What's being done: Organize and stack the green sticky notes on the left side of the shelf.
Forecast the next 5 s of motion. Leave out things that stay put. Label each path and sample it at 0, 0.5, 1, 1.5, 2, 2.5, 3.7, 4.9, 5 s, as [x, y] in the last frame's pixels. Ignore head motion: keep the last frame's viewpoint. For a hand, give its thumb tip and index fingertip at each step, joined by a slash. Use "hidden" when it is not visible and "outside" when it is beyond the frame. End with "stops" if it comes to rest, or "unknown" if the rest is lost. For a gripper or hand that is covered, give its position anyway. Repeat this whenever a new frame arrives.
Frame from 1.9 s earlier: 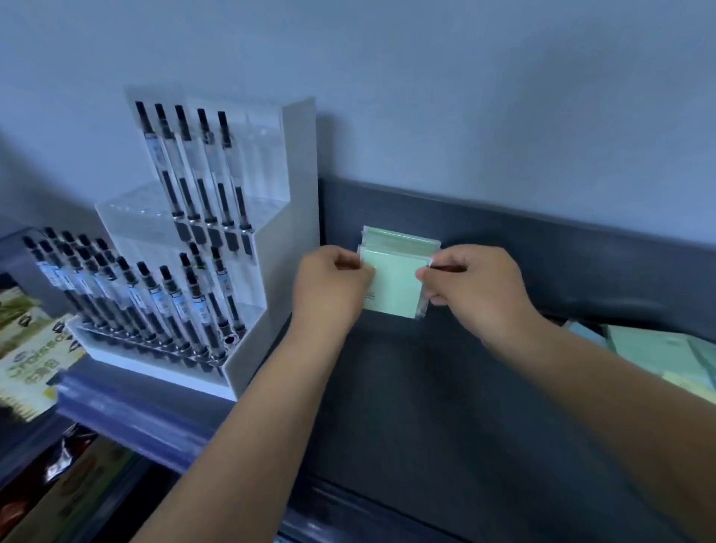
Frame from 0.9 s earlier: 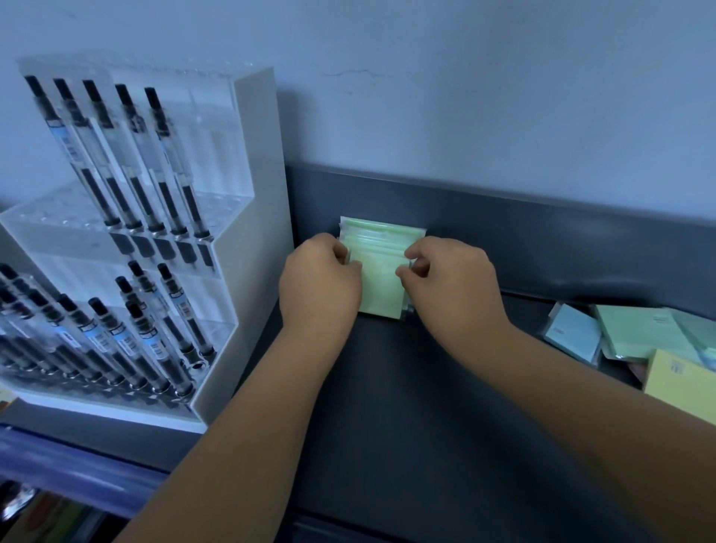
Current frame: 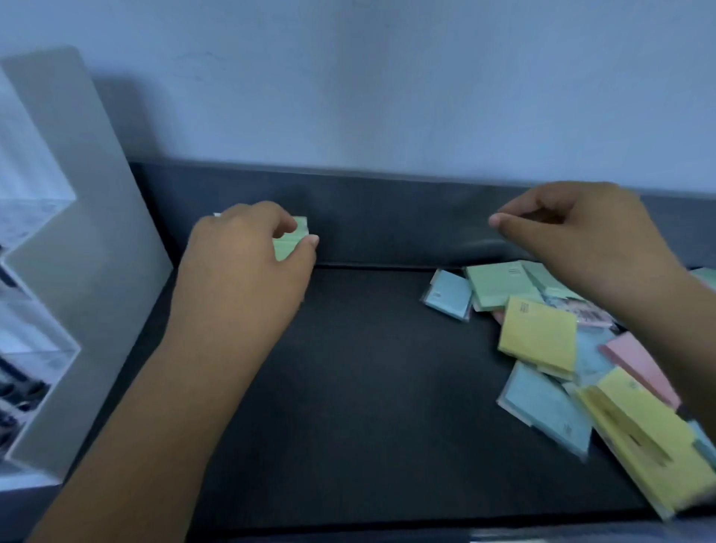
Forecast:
square green sticky note pack: [547, 280] [547, 280] [547, 280] [547, 280] [547, 280] [547, 280] [663, 239] [581, 278] [558, 272]
left hand: [306, 228]/[293, 223] [555, 277]/[538, 277] [656, 319]/[628, 311] outside outside [641, 286]/[610, 271] outside outside outside
right hand: [496, 214]/[499, 226] [706, 271]/[698, 268] outside outside outside outside outside outside outside

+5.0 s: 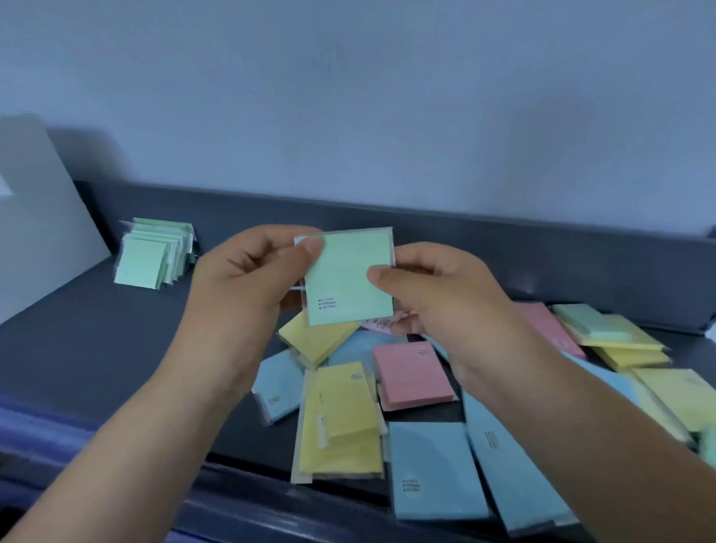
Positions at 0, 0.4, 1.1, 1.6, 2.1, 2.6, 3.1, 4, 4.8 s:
square green sticky note pack: [348, 277] [297, 261] [183, 272] [153, 280] [150, 271] [153, 273] [154, 270] [140, 268] [136, 263]
left hand: [310, 246]/[320, 246] [244, 234]/[252, 224] [108, 254]/[110, 248] [99, 262]/[93, 254] [90, 256]/[114, 256] [101, 253]/[116, 259] [104, 250]/[112, 244] [100, 243]/[104, 231] [179, 261]/[186, 264]
right hand: [374, 271]/[371, 267] [308, 252]/[304, 254] [166, 261]/[165, 258] [139, 268]/[132, 267] [145, 257]/[150, 265] [147, 257]/[166, 267] [150, 255]/[167, 265] [150, 250]/[171, 247] [302, 258]/[327, 256]

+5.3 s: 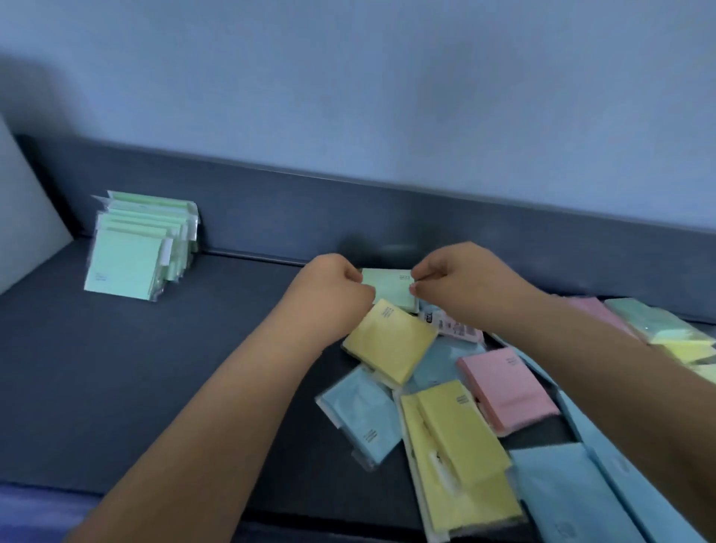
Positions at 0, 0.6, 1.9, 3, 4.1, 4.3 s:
square green sticky note pack: [389, 288] [399, 245] [92, 267] [82, 266] [77, 255] [59, 252]
left hand: [367, 289]/[365, 289] [379, 252]/[378, 248] [49, 265]/[49, 240] [71, 268]/[74, 240] [77, 260]/[65, 247] [66, 229]/[60, 233]
right hand: [414, 284]/[425, 288] [418, 252]/[413, 237] [138, 261]/[126, 214] [126, 268]/[113, 262] [143, 249]/[162, 239] [146, 211]/[159, 221]

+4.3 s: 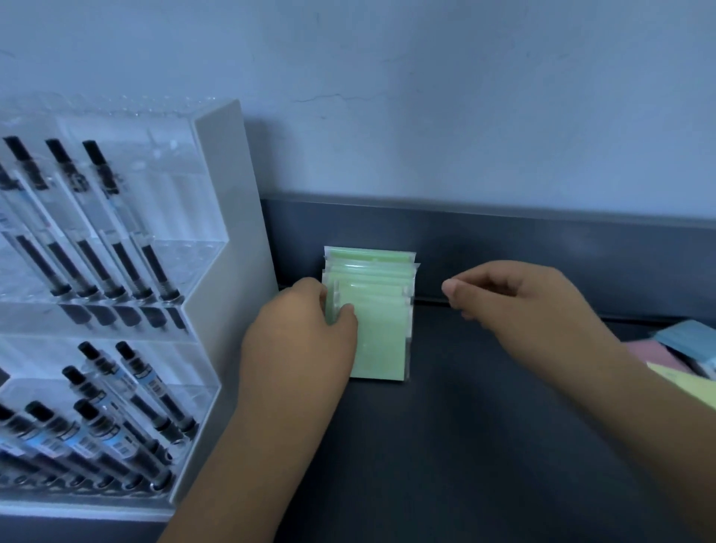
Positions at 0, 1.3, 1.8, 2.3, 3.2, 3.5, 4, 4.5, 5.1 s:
rectangular green sticky note pack: hidden hidden outside outside outside outside outside outside [638, 415]
left hand: [344, 303]/[333, 305] outside outside outside outside outside outside outside [657, 460]/[630, 435]
right hand: [446, 283]/[448, 291] outside outside outside outside outside unknown

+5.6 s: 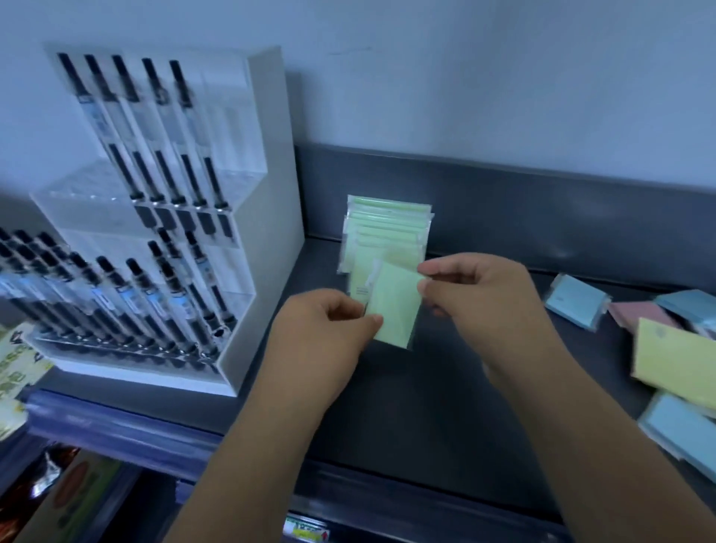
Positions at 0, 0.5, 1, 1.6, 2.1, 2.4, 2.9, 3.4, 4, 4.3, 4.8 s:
rectangular green sticky note pack: [394, 305] [383, 291] [383, 295] [380, 294] [373, 295] stops
left hand: [382, 316]/[373, 326] [353, 280]/[359, 270] [346, 283]/[355, 255] [358, 246]/[358, 233] unknown
right hand: [422, 287]/[419, 273] [406, 289]/[411, 284] [409, 299]/[415, 305] [428, 277]/[443, 268] unknown

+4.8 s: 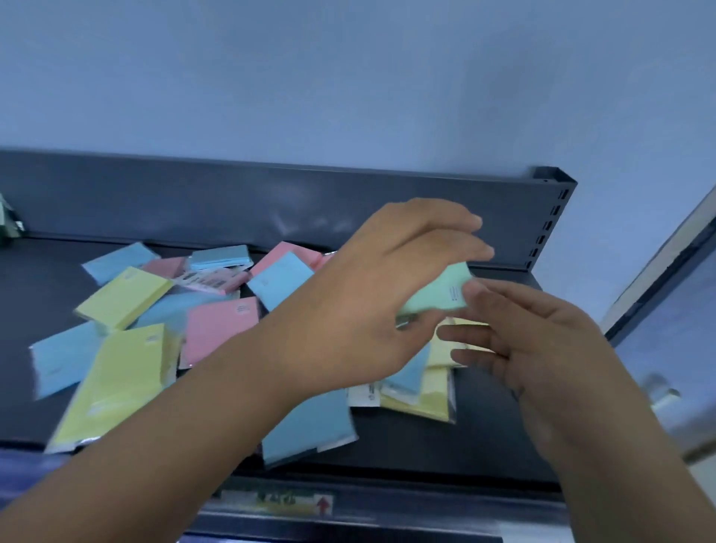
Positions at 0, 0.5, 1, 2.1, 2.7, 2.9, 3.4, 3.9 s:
rectangular green sticky note pack: [439, 291] [196, 282] [90, 283] outside outside outside outside outside
left hand: [431, 299]/[469, 246] [30, 305]/[38, 310] outside outside outside outside outside outside
right hand: [470, 289]/[458, 292] [137, 299]/[130, 295] [4, 299]/outside outside outside outside outside outside

